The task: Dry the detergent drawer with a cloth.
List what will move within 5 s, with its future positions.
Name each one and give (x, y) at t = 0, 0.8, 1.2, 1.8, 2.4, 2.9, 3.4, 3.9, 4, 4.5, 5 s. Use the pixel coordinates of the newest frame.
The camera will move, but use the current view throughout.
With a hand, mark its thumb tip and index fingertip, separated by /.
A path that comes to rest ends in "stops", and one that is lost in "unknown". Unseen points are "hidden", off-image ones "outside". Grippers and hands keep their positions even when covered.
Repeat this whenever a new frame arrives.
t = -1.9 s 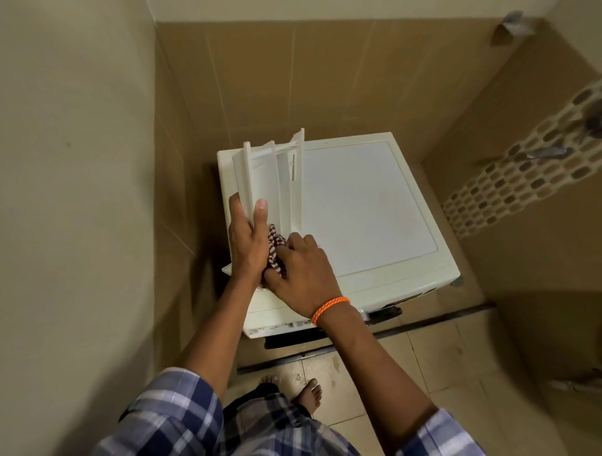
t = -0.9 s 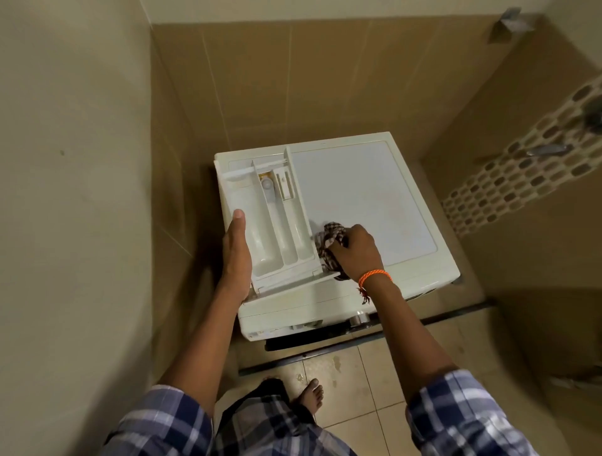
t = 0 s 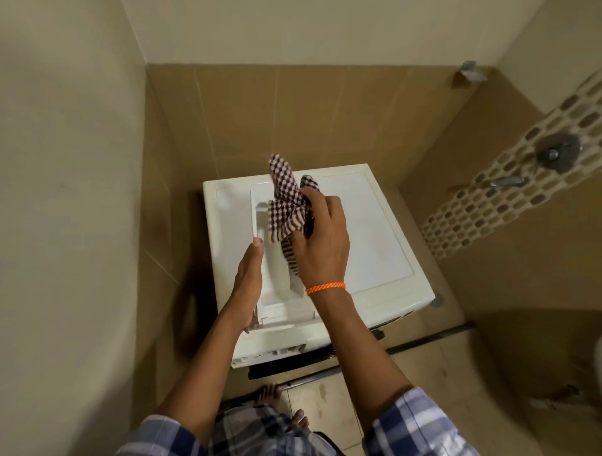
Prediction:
white plastic detergent drawer: (280, 259) (279, 255) (284, 254) (292, 266) (300, 263) (281, 261) (284, 257) (288, 243) (282, 249) (283, 253) (293, 269)
checkered cloth: (289, 209) (260, 231) (271, 291) (271, 246) (296, 302) (333, 237) (330, 277) (312, 247) (310, 268) (303, 257) (294, 227)
left hand: (257, 239)/(254, 236) (251, 234)/(271, 235) (257, 238)/(265, 239) (265, 247)/(281, 247) (282, 240)/(291, 259) (260, 235)/(251, 236) (263, 229)/(266, 234) (283, 221)/(298, 226) (270, 225)/(289, 229) (259, 214)/(283, 220) (271, 227)/(295, 225)
right hand: (299, 224)/(305, 191) (263, 271)/(258, 238) (265, 295)/(265, 277) (277, 259)/(277, 260) (283, 272)/(286, 286) (358, 220)/(349, 233) (298, 262)/(303, 249) (284, 254)/(296, 228) (293, 262)/(294, 234) (293, 247)/(316, 216) (285, 217)/(301, 185)

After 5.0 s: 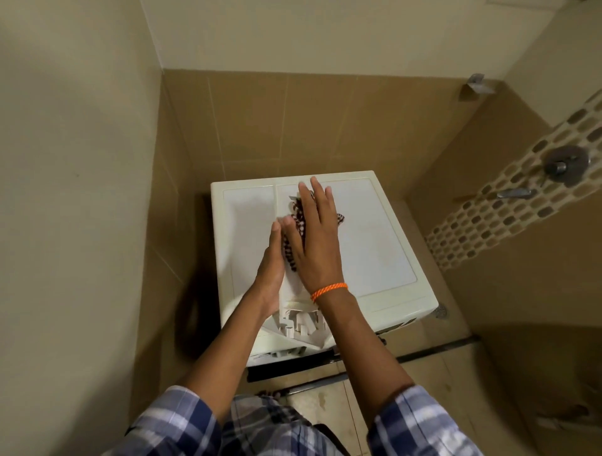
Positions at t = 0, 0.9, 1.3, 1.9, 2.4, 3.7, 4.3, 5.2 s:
white plastic detergent drawer: (296, 268) (273, 257) (289, 275) (287, 267) (285, 238) (275, 228) (275, 233) (249, 219)
checkered cloth: (298, 226) (280, 255) (303, 220) (318, 214) (318, 214) (293, 252) (314, 243) (278, 270)
left hand: (276, 225)/(299, 224) (250, 213)/(279, 227) (266, 224)/(279, 234) (285, 235)/(288, 232) (301, 245)/(287, 214) (300, 220)/(271, 196) (292, 219)/(269, 199) (269, 207)/(230, 193)
right hand: (290, 215)/(307, 184) (277, 273)/(282, 232) (308, 218)/(309, 190) (325, 208)/(318, 188) (317, 221)/(319, 188) (284, 271)/(289, 256) (312, 243)/(307, 230) (294, 292)/(284, 280)

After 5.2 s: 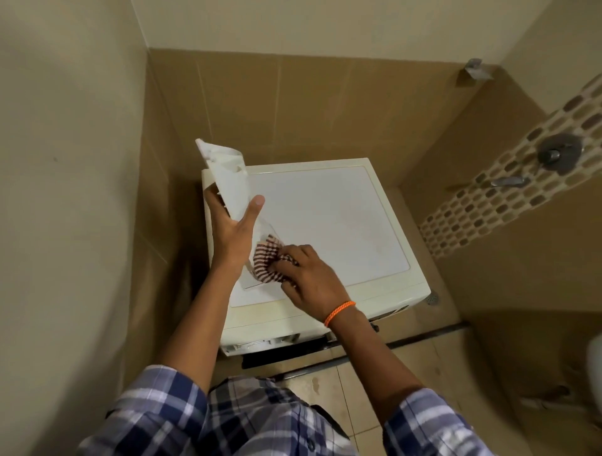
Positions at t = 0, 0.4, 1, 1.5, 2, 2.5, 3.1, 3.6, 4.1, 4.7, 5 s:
white plastic detergent drawer: (240, 207) (266, 218) (254, 211) (256, 219) (256, 228) (281, 225) (274, 205) (269, 208) (273, 208) (265, 208) (251, 198)
checkered cloth: (271, 259) (320, 216) (271, 275) (303, 243) (313, 253) (320, 264) (323, 241) (304, 254) (305, 250) (302, 257) (281, 249)
left hand: (261, 194)/(220, 180) (272, 208)/(258, 195) (259, 204)/(237, 189) (264, 206)/(243, 190) (253, 211)/(244, 194) (262, 198)/(263, 183) (299, 198)/(248, 168) (290, 203)/(247, 172) (291, 211)/(280, 180) (294, 205)/(243, 166) (287, 191)/(213, 165)
right hand: (287, 281)/(277, 268) (312, 228)/(324, 210) (280, 266)/(277, 264) (297, 258)/(306, 245) (325, 214)/(335, 249) (306, 222)/(316, 237) (340, 209)/(331, 211) (292, 259)/(301, 244) (299, 255)/(299, 247) (300, 262)/(297, 253) (274, 263)/(284, 249)

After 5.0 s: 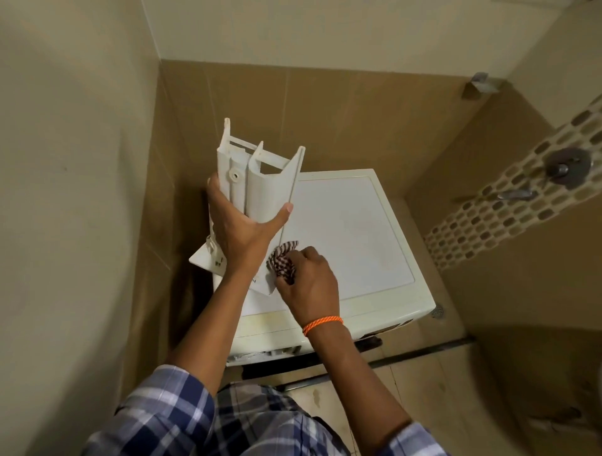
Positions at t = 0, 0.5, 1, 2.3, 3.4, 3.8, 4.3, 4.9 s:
white plastic detergent drawer: (256, 209) (277, 227) (301, 242) (252, 213) (262, 233) (258, 230) (270, 239) (313, 253)
checkered cloth: (284, 260) (307, 263) (337, 270) (341, 248) (291, 258) (316, 253) (322, 267) (341, 334)
left hand: (292, 202)/(219, 175) (290, 198)/(251, 184) (304, 227)/(296, 212) (245, 190)/(234, 190) (234, 230)/(253, 232) (240, 199)/(242, 213) (258, 205)/(254, 219) (308, 257)/(275, 231)
right hand: (277, 275)/(288, 260) (296, 255)/(306, 258) (332, 256)/(330, 260) (346, 247)/(353, 247) (289, 279)/(294, 254) (305, 266)/(317, 202) (282, 286)/(334, 223) (354, 299)/(340, 298)

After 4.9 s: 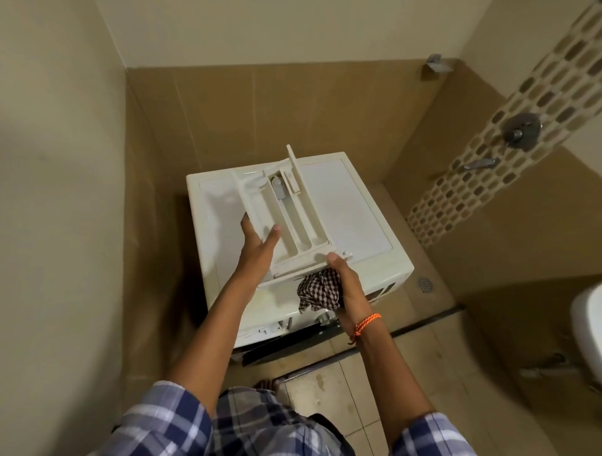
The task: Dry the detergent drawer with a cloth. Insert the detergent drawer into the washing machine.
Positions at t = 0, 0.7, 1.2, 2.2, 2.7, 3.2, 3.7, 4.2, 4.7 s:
white plastic detergent drawer: (287, 220) (300, 338) (280, 389) (260, 393) (258, 394) (257, 374) (262, 360) (263, 364) (257, 348)
checkered cloth: (321, 290) (377, 333) (317, 372) (283, 379) (282, 380) (278, 353) (327, 411) (304, 415) (293, 366)
left hand: (282, 223)/(250, 206) (274, 329)/(261, 304) (253, 383)/(253, 364) (251, 397)/(245, 384) (250, 398)/(245, 384) (248, 368)/(244, 362) (245, 345)/(241, 341) (252, 411)/(246, 398) (242, 361)/(219, 364)
right hand: (327, 254)/(318, 262) (372, 316)/(376, 303) (302, 368)/(307, 344) (289, 378)/(286, 360) (287, 379)/(285, 359) (284, 349)/(279, 341) (306, 398)/(308, 375) (292, 393)/(295, 386) (281, 346)/(299, 345)

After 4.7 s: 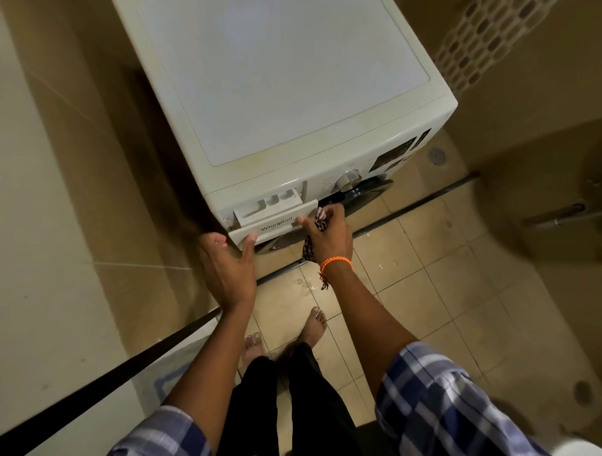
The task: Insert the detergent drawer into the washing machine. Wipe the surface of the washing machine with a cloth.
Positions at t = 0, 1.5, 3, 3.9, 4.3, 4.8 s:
white plastic detergent drawer: (271, 214) (281, 236) (258, 184) stops
checkered cloth: (316, 235) (306, 291) (306, 148) (234, 143) (368, 89) (347, 84)
left hand: (254, 235)/(227, 243) (259, 256)/(254, 248) (219, 176)/(223, 177) (195, 123)/(196, 110) (216, 119)/(198, 102) (217, 113)/(198, 101)
right hand: (298, 215)/(320, 213) (315, 266)/(311, 265) (306, 139)/(333, 111) (224, 156)/(227, 132) (355, 91)/(368, 72) (335, 93)/(339, 73)

